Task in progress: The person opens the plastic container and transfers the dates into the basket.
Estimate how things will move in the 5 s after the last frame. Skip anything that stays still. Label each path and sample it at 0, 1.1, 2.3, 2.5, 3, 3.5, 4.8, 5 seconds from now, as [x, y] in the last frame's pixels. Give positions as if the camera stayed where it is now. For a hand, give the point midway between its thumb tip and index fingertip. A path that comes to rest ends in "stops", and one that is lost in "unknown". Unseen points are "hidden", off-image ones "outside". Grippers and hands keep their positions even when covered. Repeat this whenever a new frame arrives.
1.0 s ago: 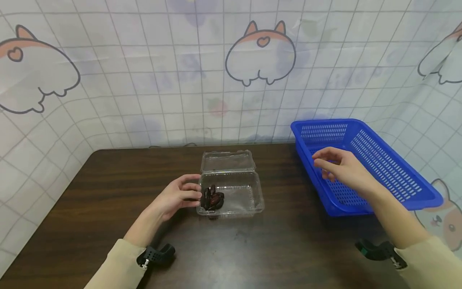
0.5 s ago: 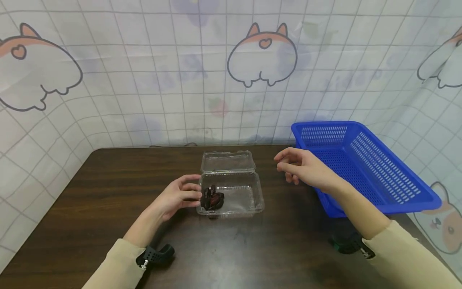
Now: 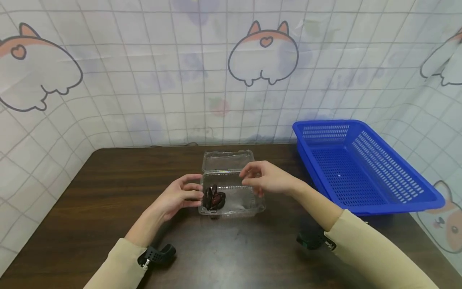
dark brown date: [217, 200] [217, 200] [218, 199] [218, 199] [221, 195] [232, 184] [299, 163] [313, 161]
right hand: [240, 179] [221, 192] [222, 193] [222, 193] [224, 191] [234, 181] [297, 162] [312, 162]

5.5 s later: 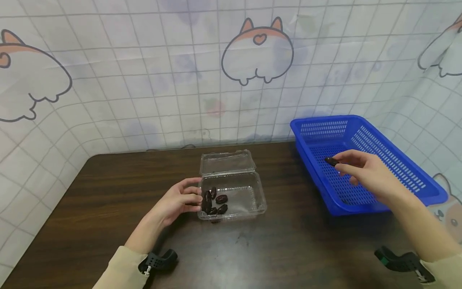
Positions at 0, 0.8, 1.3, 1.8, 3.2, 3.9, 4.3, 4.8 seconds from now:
dark brown date: [331, 161] [346, 176] [350, 187] hidden hidden hidden hidden hidden
right hand: [330, 163] [345, 175] [345, 179] [332, 167] [238, 185] [225, 190] [225, 187] [224, 191]

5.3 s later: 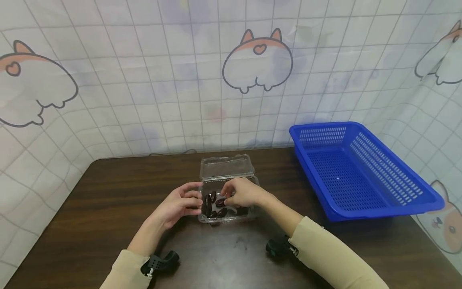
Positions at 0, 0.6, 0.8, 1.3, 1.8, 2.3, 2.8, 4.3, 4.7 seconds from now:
dark brown date: [221, 202] [220, 204] [221, 204] [225, 204] [223, 203] [224, 203] [222, 194] [264, 170] [302, 161]
right hand: [222, 197] [223, 201] [224, 201] [226, 196] [224, 198] [225, 201] [223, 193] [262, 171] [297, 163]

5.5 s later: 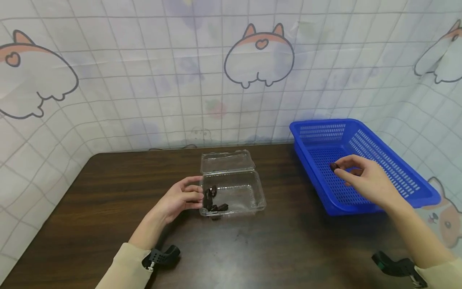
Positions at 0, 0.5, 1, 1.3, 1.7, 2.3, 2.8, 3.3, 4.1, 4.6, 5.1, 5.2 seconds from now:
dark brown date: [334, 166] [346, 173] [346, 177] [337, 197] stops
right hand: [330, 168] [340, 174] [340, 177] [340, 175] [330, 170] [312, 171] [289, 174] [256, 181] [227, 198] [224, 204] stops

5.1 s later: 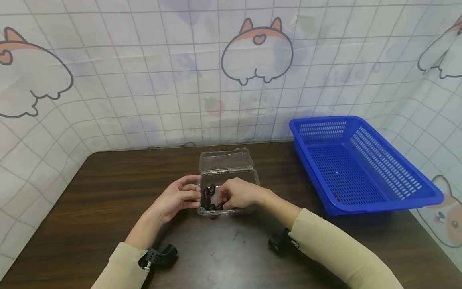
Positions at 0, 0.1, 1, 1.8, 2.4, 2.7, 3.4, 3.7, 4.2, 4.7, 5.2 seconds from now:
dark brown date: [221, 205] [221, 204] [222, 186] [241, 179] [268, 169] [288, 163] [320, 159] [330, 161] [336, 169] hidden hidden
right hand: [222, 204] [222, 203] [224, 186] [241, 179] [267, 170] [284, 164] [317, 162] [326, 163] [332, 169] [333, 171] [317, 163]

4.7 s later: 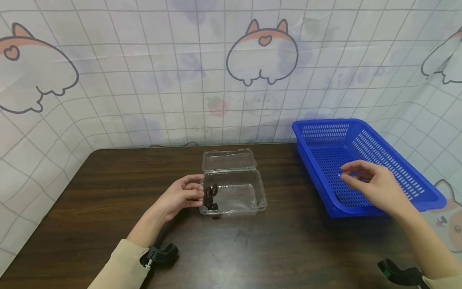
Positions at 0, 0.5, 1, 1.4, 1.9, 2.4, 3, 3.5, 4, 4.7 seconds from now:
right hand: [336, 173] [321, 164] [297, 162] [280, 162] [264, 165] [247, 175] [234, 184] [225, 188] [222, 190] [218, 188]

